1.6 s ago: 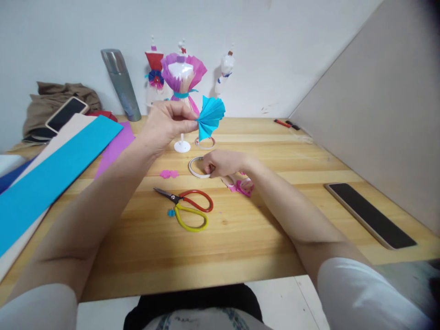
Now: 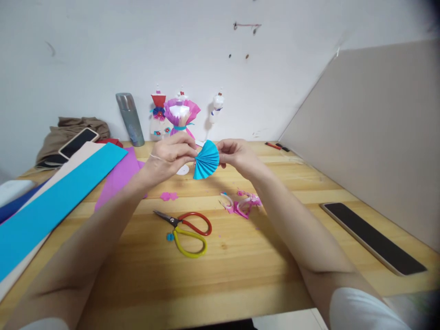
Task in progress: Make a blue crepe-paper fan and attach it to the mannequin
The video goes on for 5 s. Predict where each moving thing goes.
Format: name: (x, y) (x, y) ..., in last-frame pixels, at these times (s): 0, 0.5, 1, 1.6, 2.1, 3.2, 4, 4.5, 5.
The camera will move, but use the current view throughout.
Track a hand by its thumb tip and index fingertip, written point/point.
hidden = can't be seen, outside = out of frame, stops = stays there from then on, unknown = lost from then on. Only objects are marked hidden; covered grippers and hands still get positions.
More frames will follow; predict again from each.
blue pleated crepe-paper fan: (207, 159) (207, 147) (200, 150) (202, 168) (199, 165) (202, 168) (206, 189) (215, 194) (198, 146)
thin white tape roll: hidden (191, 182) (191, 179) (206, 167) (201, 161) (202, 163) (207, 173) (204, 177) (200, 182)
left hand: (197, 156)/(198, 161) (194, 148)/(194, 154) (192, 154)/(189, 156) (202, 175)/(196, 172) (200, 174)/(194, 171) (200, 176)/(193, 174) (202, 188)/(200, 186) (208, 191)/(207, 191) (200, 153)/(195, 157)
right hand: (210, 159)/(212, 156) (206, 186)/(200, 190) (205, 183)/(199, 188) (220, 168)/(208, 169) (214, 162)/(208, 154) (215, 162)/(219, 164) (220, 163)/(220, 165) (210, 169)/(210, 169) (200, 167)/(203, 163)

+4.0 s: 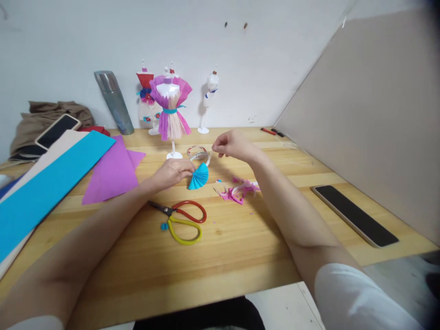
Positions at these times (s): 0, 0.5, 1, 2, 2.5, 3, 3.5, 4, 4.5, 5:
blue pleated crepe-paper fan: (199, 178) (209, 182) (189, 131) (197, 140) (197, 142) (191, 136) (186, 135) (185, 138) (192, 148) (187, 141)
thin white tape roll: (200, 160) (197, 165) (193, 171) (196, 181) (196, 181) (187, 171) (191, 170) (194, 177) (201, 172) (219, 159)
left hand: (195, 176)/(193, 174) (202, 180)/(200, 179) (192, 139)/(187, 144) (195, 150)/(191, 149) (194, 151)/(189, 150) (185, 144)/(182, 144) (181, 141)/(177, 141) (179, 143)/(174, 143) (184, 154)/(182, 154) (187, 152)/(182, 153)
right hand: (214, 150)/(214, 152) (203, 156)/(204, 157) (192, 155)/(195, 151) (193, 162)/(192, 156) (191, 160)/(192, 155) (193, 153)/(190, 148) (190, 167)/(193, 165) (186, 169)/(193, 175) (196, 170)/(201, 178) (212, 153)/(215, 159)

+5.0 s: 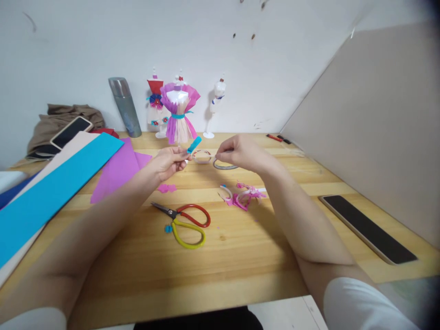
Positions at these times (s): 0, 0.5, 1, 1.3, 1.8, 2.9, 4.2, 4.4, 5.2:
blue pleated crepe-paper fan: (194, 145) (208, 176) (202, 176) (200, 179) (199, 167) (195, 149) (191, 138) (192, 137) (208, 191)
thin white tape roll: (225, 163) (227, 163) (221, 161) (219, 162) (215, 158) (203, 170) (211, 166) stops
left hand: (193, 156)/(189, 156) (199, 173)/(199, 173) (195, 168)/(192, 175) (194, 172)/(190, 178) (187, 167)/(190, 168) (188, 158)/(188, 159) (191, 149)/(187, 148) (194, 146)/(188, 148) (199, 188)/(196, 189)
right hand: (219, 157)/(221, 164) (217, 156)/(216, 160) (215, 156)/(214, 160) (214, 158)/(212, 162) (210, 159)/(211, 166) (194, 170)/(196, 177) (206, 157)/(207, 169) (206, 155)/(208, 166) (202, 170)/(202, 168)

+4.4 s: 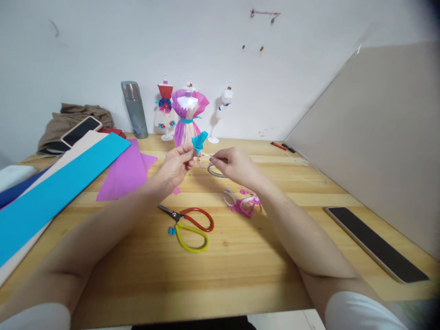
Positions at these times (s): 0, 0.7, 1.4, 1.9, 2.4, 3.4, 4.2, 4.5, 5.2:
blue pleated crepe-paper fan: (199, 141) (213, 195) (204, 183) hidden hidden (202, 149) (200, 151) (199, 153) (196, 142)
thin white tape roll: (218, 170) (216, 169) (214, 165) (212, 162) (217, 159) (209, 173) (208, 173) (209, 171) (210, 159)
left hand: (200, 150)/(195, 151) (205, 192)/(201, 192) (195, 178)/(198, 182) unknown
right hand: (212, 159)/(213, 170) (208, 173)/(208, 172) (212, 165)/(212, 166) (213, 160)/(215, 161) (216, 158)/(217, 159) (208, 162)/(208, 162) (217, 148)/(210, 159) (220, 139)/(215, 154) (225, 164)/(228, 172)

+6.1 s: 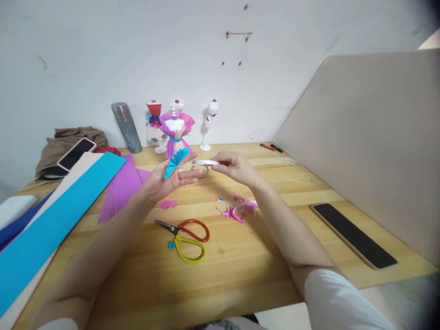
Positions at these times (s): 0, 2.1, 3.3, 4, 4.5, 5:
blue pleated crepe-paper fan: (177, 162) (168, 150) (152, 141) (167, 152) stops
thin white tape roll: (206, 164) (187, 157) (176, 147) (188, 152) (188, 153) (191, 155)
scissors with red and yellow handles: (182, 235) hidden (198, 183) (194, 186) (192, 189) (191, 189)
left hand: (182, 163)/(190, 150) (173, 154)/(180, 152) (157, 140)/(161, 131) (166, 149)/(167, 139) (167, 150)/(165, 138) (170, 149)/(171, 142)

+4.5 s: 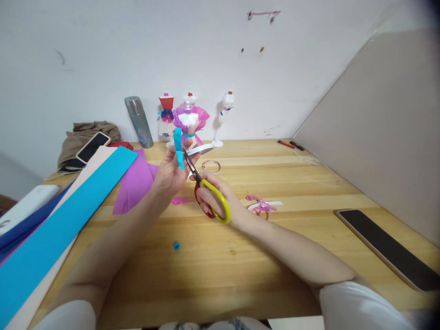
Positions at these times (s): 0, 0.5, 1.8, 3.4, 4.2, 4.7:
blue pleated crepe-paper fan: (179, 148) (179, 148) (176, 148) (209, 174) (217, 184) (215, 181)
thin white tape roll: (201, 149) (204, 151) (202, 158) (220, 191) (224, 200) (225, 199)
scissors with red and yellow handles: (204, 186) (203, 187) (199, 191) (260, 187) (247, 189) (245, 191)
left hand: (179, 146)/(178, 133) (182, 145)/(184, 137) (181, 145)/(181, 129) (209, 174)/(217, 168) (214, 184)/(216, 188) (213, 181)/(224, 182)
right hand: (194, 187)/(190, 183) (201, 185)/(194, 185) (196, 193)/(191, 190) (255, 200)/(242, 191) (241, 207)/(246, 198) (241, 206)/(246, 195)

